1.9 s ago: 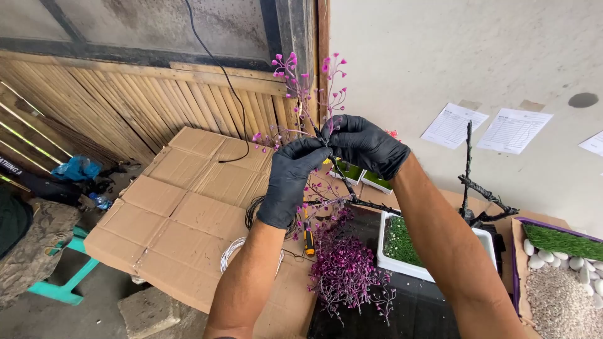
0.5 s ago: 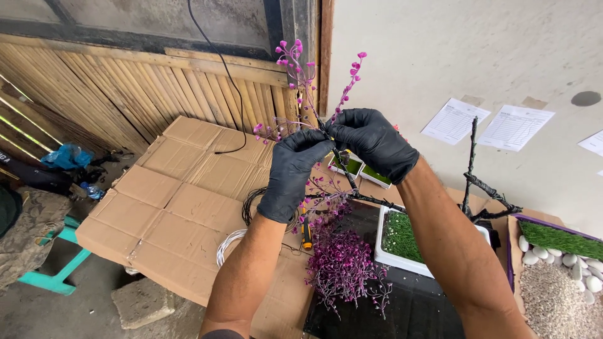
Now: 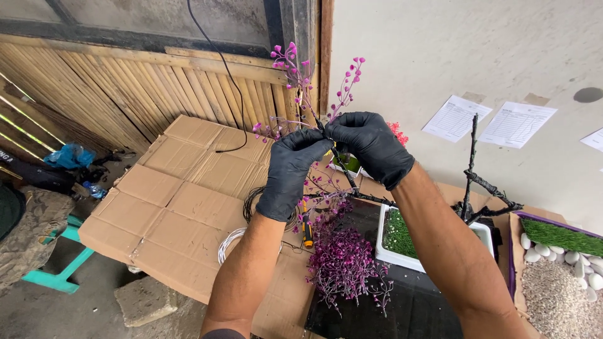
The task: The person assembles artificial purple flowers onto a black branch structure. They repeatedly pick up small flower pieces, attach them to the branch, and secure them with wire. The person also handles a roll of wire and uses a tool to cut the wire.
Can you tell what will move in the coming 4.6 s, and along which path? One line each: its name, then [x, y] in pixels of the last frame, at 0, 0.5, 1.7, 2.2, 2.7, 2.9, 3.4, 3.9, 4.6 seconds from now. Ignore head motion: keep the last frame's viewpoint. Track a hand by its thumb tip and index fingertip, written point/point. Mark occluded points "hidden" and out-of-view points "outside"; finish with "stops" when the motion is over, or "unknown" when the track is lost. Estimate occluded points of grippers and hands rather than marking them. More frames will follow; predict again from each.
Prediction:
purple flower sprig: [347, 87] [342, 87] hidden hidden hidden hidden [327, 94] stops
purple flower sprig: [383, 295] [383, 295] [383, 295] [383, 295] [413, 288] [414, 287] [361, 287] [396, 219] [345, 109]
left hand: [334, 142]/[328, 134] [330, 141]/[325, 132] [253, 260]/[262, 254] [348, 300]/[346, 292] [361, 305]/[362, 297] [385, 322]/[386, 305] [376, 286]/[372, 273] [339, 258]/[327, 240] [336, 159]/[337, 152]
right hand: [325, 129]/[330, 131] [321, 131]/[325, 129] [424, 308]/[425, 303] [385, 315]/[393, 313] [422, 323]/[423, 327] [419, 325]/[421, 325] [375, 293]/[378, 286] [376, 250]/[382, 255] [330, 147]/[337, 144]

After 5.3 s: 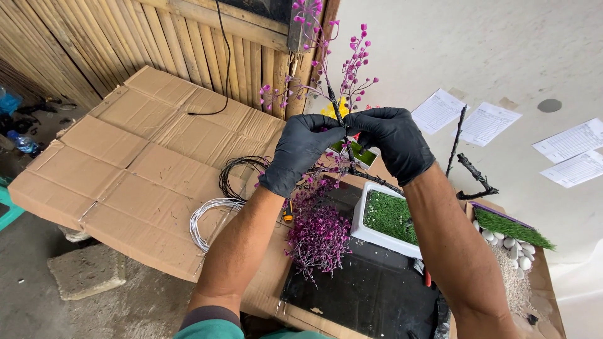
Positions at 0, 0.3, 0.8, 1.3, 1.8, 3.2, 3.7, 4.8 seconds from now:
purple flower sprig: [357, 81] [355, 80] [357, 79] [362, 78] [359, 80] [370, 84] [363, 83] [359, 86]
left hand: [349, 131]/[347, 126] [349, 130]/[345, 126] [353, 130]/[348, 126] [355, 129]/[351, 125] [356, 128]/[351, 124] [348, 130]/[349, 124] [347, 132]/[347, 125] [334, 107]/[325, 100]
right hand: [344, 117]/[349, 118] [341, 118]/[347, 118] [344, 117]/[348, 115] [347, 117]/[351, 116] [348, 119]/[351, 116] [349, 125]/[353, 122] [340, 132]/[348, 121] [361, 131]/[351, 104]

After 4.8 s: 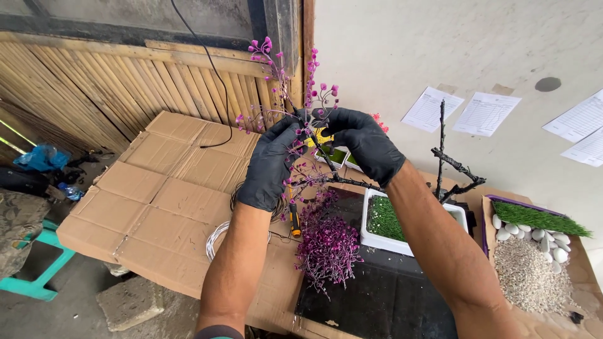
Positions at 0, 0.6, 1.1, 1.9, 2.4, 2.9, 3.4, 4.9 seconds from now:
left hand: [303, 124]/[298, 118] [307, 120]/[297, 113] [306, 122]/[300, 116] [319, 143]/[313, 137] [321, 148]/[317, 141] [308, 149]/[305, 142] [265, 167]/[260, 144] [281, 270]/[280, 256]
right hand: [328, 141]/[315, 119] [305, 142]/[297, 116] [312, 139]/[308, 126] [319, 147]/[317, 142] [323, 155]/[319, 148] [355, 158]/[351, 147] [401, 257]/[396, 249] [369, 274]/[369, 275]

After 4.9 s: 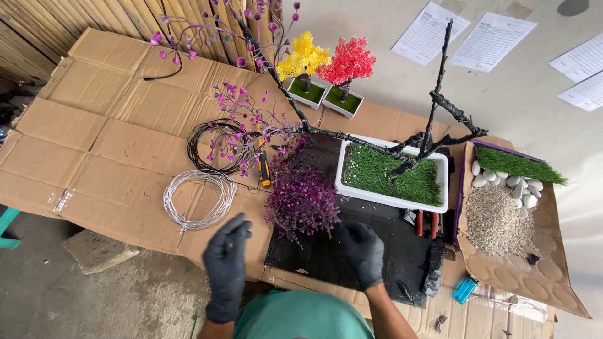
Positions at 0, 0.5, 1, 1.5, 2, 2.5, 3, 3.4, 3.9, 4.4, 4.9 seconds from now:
purple flower sprig: hidden [324, 221] [348, 240] [336, 241] [294, 229] [289, 224] [300, 232] [304, 242] [310, 254] [316, 269] [316, 269]
purple flower sprig: hidden hidden hidden hidden hidden [320, 215] [342, 215] [373, 210] [372, 215] [372, 196] [364, 199]
left hand: [243, 231]/[242, 216] [319, 245]/[324, 246] [320, 234]/[325, 224] [333, 259]/[340, 247] [305, 239]/[307, 235] [293, 223]/[296, 222] [308, 235]/[315, 241] [332, 238]/[331, 234] [315, 220]/[326, 225] [320, 246]/[313, 203] [339, 226]/[339, 213]
right hand: [341, 229]/[341, 228] [335, 248]/[336, 246] [391, 268]/[396, 271] [359, 253]/[359, 252] [349, 243]/[357, 237] [312, 249]/[323, 247] [339, 246]/[341, 244] [364, 246]/[368, 244] [365, 240]/[366, 237] [361, 235]/[364, 230] [353, 233]/[359, 224]

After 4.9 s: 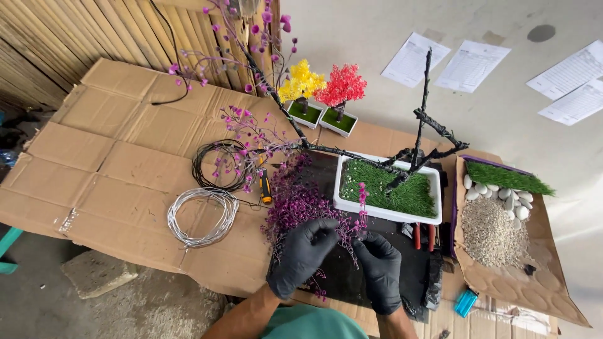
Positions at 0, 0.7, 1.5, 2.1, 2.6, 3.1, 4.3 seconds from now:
purple flower sprig: [362, 209] [300, 185] [213, 78] [198, 85] [216, 88] [222, 111] [239, 109]
left hand: [339, 236]/[339, 224] [322, 211]/[312, 191] [261, 112]/[263, 107] [261, 117]/[259, 113] [281, 131]/[275, 109] [258, 121]/[268, 109] [272, 107]/[260, 92]
right hand: [353, 244]/[359, 235] [329, 210]/[329, 209] [287, 129]/[294, 112] [271, 125]/[271, 114] [276, 111]/[280, 115] [281, 115]/[278, 113] [297, 116]/[296, 110]

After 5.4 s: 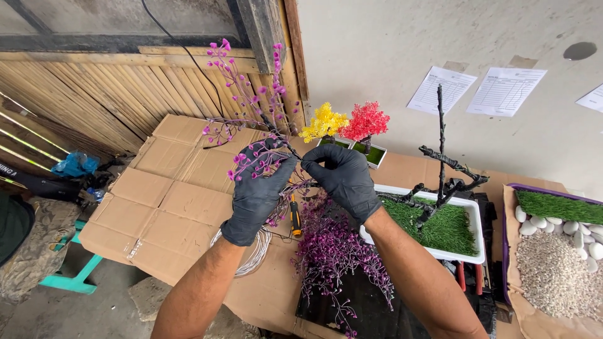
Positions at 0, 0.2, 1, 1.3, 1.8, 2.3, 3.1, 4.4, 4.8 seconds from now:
purple flower sprig: [259, 161] [263, 162] [267, 171] [271, 173] [274, 175] [268, 167] stops
left hand: [298, 164]/[283, 150] [296, 161]/[287, 150] [302, 160]/[292, 155] [304, 165]/[294, 154] [302, 174]/[288, 153] [247, 188]/[235, 163] [299, 263]/[302, 243] [372, 194]/[366, 178] [426, 221]/[423, 210]
right hand: [305, 160]/[304, 157] [306, 160]/[305, 155] [306, 159]/[307, 157] [304, 159]/[306, 155] [310, 153]/[309, 146] [337, 163]/[332, 155] [393, 303]/[393, 292] [432, 229]/[448, 219] [413, 214]/[423, 211]

